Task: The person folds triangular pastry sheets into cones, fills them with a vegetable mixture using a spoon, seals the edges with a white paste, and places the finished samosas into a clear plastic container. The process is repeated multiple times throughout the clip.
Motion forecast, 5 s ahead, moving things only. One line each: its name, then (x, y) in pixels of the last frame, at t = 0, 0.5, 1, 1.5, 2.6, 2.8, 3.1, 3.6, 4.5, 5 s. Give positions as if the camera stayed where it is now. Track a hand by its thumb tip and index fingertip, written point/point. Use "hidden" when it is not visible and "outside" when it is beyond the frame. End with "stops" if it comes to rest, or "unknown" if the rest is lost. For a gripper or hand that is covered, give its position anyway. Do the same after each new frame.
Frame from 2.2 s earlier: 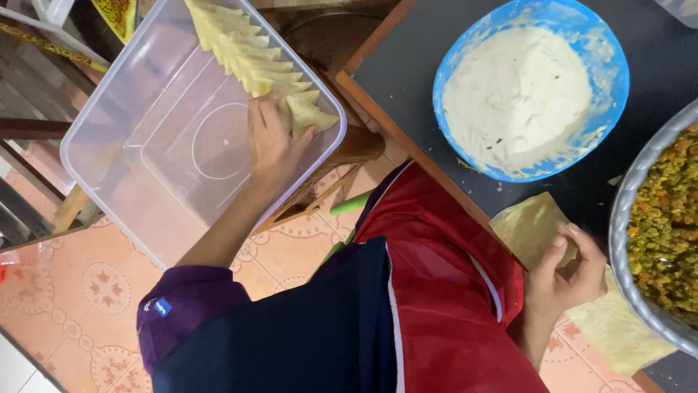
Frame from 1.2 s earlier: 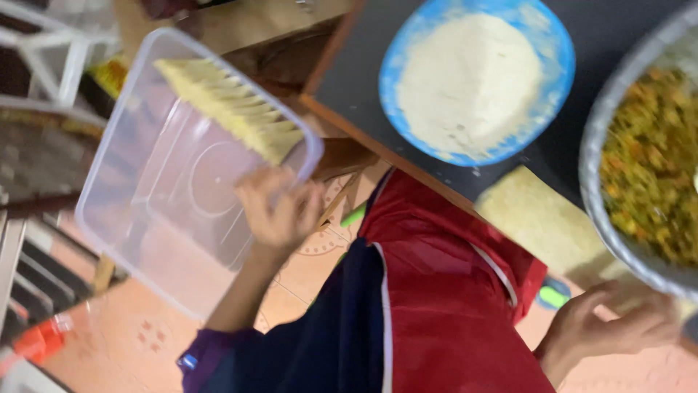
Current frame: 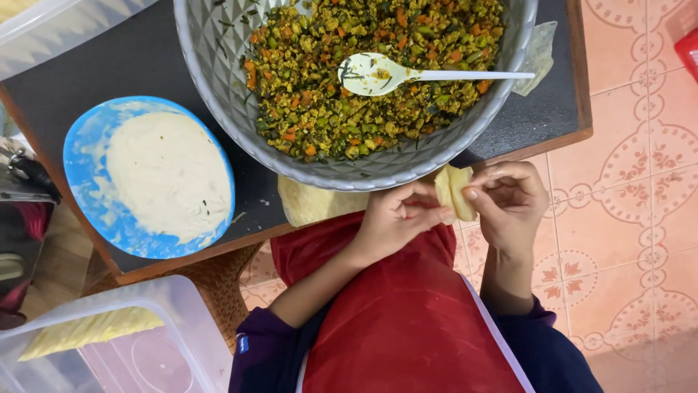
pastry sheet (samosa wrapper): (454, 191) (453, 193) (451, 187) (242, 271) (334, 217) (339, 238) (340, 209) (352, 193) (347, 251) (334, 270)
left hand: (448, 215)/(444, 196) (440, 213)/(442, 200) (452, 213)/(427, 159) (233, 325)/(231, 296) (291, 273)/(278, 271) (298, 282)/(278, 290) (343, 256)/(316, 204) (301, 241)/(293, 224) (287, 291)/(288, 245) (249, 308)/(257, 293)
right hand: (469, 188)/(497, 173) (452, 209)/(475, 170) (468, 180)/(502, 161) (530, 117)/(541, 111) (366, 206)/(411, 182) (351, 211)/(405, 173) (348, 209)/(401, 183) (396, 165)/(459, 118) (363, 227)/(424, 227) (373, 219)/(394, 186)

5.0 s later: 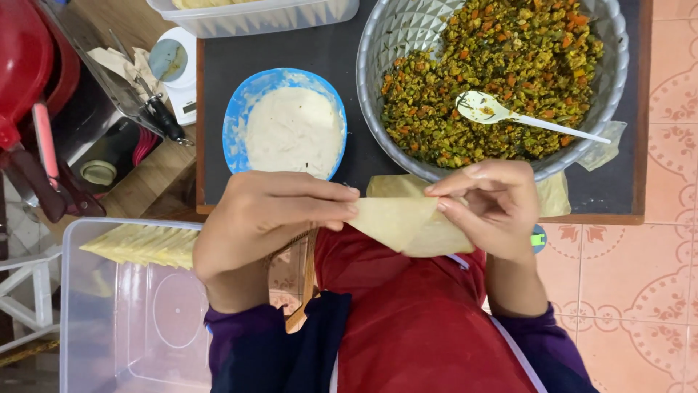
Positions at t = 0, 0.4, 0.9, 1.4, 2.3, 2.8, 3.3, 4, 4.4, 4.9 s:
white plastic spoon: (499, 112) (499, 112) (499, 112) (508, 122) (508, 96) (514, 89) (572, 104) (523, 104) stops
pastry sheet (samosa wrapper): (406, 223) (422, 272) (416, 209) (364, 178) (382, 136) (442, 94) (455, 114) (474, 166) (499, 152) (491, 161)
left hand: (334, 224)/(350, 210) (397, 296)/(432, 272) (410, 258)/(417, 237) (383, 217)/(377, 178) (411, 170)/(401, 137) (450, 120)/(458, 40) (453, 152)/(455, 119) (423, 150)/(427, 106) (485, 205)/(504, 152) (455, 178)/(443, 161)
right hand: (440, 203)/(476, 172) (410, 245)/(413, 248) (407, 264)/(371, 225) (567, 126)/(563, 102) (575, 97)/(572, 67) (609, 72)/(599, 55) (650, 128)/(647, 116) (478, 197)/(488, 162) (479, 189)/(496, 154) (494, 168)/(508, 158)

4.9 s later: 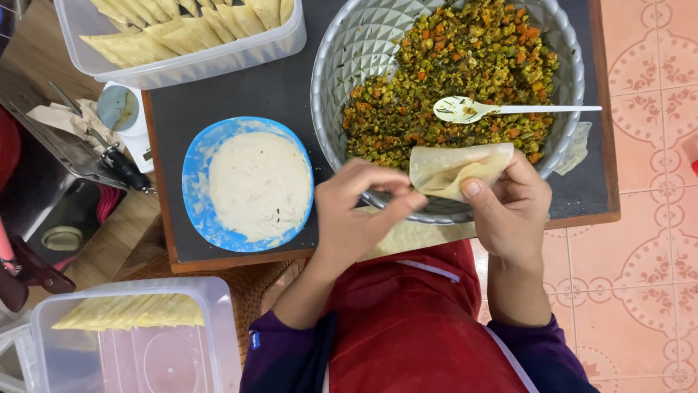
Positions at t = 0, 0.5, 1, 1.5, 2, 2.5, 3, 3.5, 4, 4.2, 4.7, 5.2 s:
pastry sheet (samosa wrapper): (458, 170) (441, 169) (414, 180) (415, 187) (412, 183) (436, 230) (425, 228) (409, 189) (312, 252) (241, 244) (212, 235) (232, 233)
left hand: (423, 200)/(409, 184) (440, 218)/(445, 219) (447, 220)/(431, 200) (417, 209)/(416, 199) (400, 205)/(395, 174) (412, 253)/(421, 235) (400, 256)/(420, 256) (390, 216)/(367, 190) (324, 273)/(318, 237) (267, 252)/(240, 237) (245, 249)/(215, 221) (263, 250)/(228, 211)
right hand: (462, 178)/(475, 165) (453, 189)/(461, 175) (456, 215)/(470, 165) (465, 190)/(492, 148) (466, 198)/(490, 152) (458, 190)/(474, 142) (442, 233)/(436, 166) (423, 210)/(467, 159) (324, 252)/(312, 237) (256, 201)/(241, 163) (261, 142)/(274, 153) (258, 159)/(280, 185)

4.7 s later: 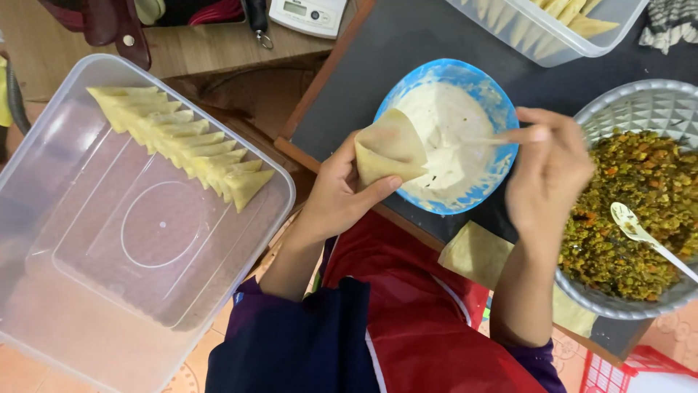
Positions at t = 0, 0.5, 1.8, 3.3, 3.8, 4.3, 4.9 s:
pastry sheet (samosa wrapper): (387, 151) (405, 164) (469, 204) (246, 159) (294, 181) stops
left hand: (398, 185)/(392, 139) (412, 199)/(409, 141) (459, 216)/(467, 194) (250, 169)/(243, 164) (488, 276)/(494, 274) (540, 293)/(545, 286) (544, 298)/(538, 282)
right hand: (534, 125)/(502, 134) (579, 148)/(498, 166) (486, 224)/(523, 205) (535, 306)/(549, 291) (567, 291)/(599, 290) (552, 281)/(576, 287) (522, 290)/(550, 288)

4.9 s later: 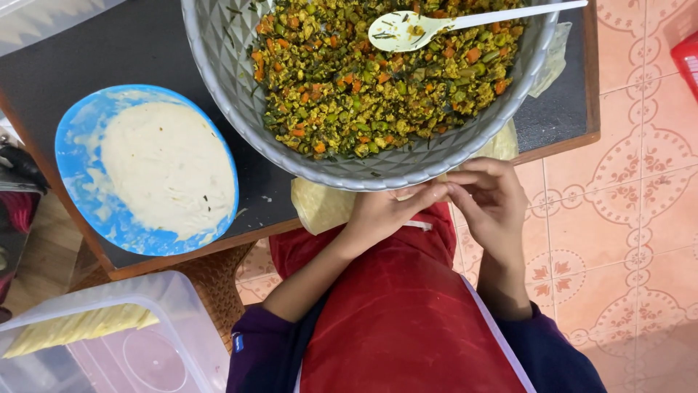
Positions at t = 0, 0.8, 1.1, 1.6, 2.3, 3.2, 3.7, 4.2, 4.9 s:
pastry sheet (samosa wrapper): (447, 179) (260, 298) (329, 296) (354, 167) (362, 199) (321, 230) (283, 259) (260, 279) (344, 256)
left hand: (448, 197)/(442, 177) (192, 357)/(185, 340) outside/(355, 359) (360, 202)/(361, 196) (294, 216)/(282, 201) (270, 317)/(257, 315) (208, 325)/(195, 292) (210, 312)/(201, 288) (324, 272)/(332, 241)
right hand: (448, 187)/(470, 163) (417, 167)/(454, 138) (412, 252)/(451, 234) (393, 167)/(417, 127) (384, 191)/(402, 157) (359, 248)/(348, 148) (299, 230)/(302, 175) (298, 240)/(260, 215) (427, 215)/(442, 210)

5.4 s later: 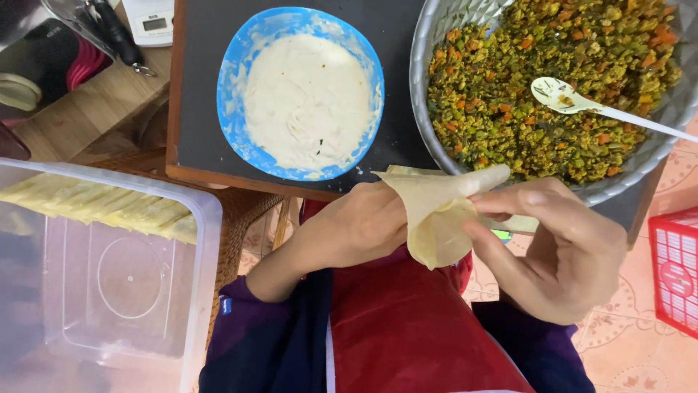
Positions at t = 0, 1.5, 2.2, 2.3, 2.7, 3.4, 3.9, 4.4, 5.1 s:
white plastic spoon: (577, 102) (528, 65) (506, 79) (512, 79) (601, 83) (547, 137) (639, 95) (595, 106) (621, 82)
pastry sheet (samosa wrapper): (438, 214) (462, 37) (463, 40) (462, 41) (492, 58) (506, 63) (506, 69) (517, 81) (560, 126)
left hand: (415, 224)/(425, 203) (493, 89)/(463, 48) (485, 90)/(463, 45) (482, 91)/(460, 44) (475, 91)/(486, 71) (493, 118)/(490, 48) (492, 120)/(493, 58) (499, 125)/(517, 67) (551, 166)/(589, 133)
right hand: (468, 233)/(530, 190) (592, 64)/(584, 38) (557, 81)/(551, 69) (569, 83)/(571, 66) outside (616, 151)/(599, 136) outside (607, 141)/(634, 117) (530, 170)/(546, 126)

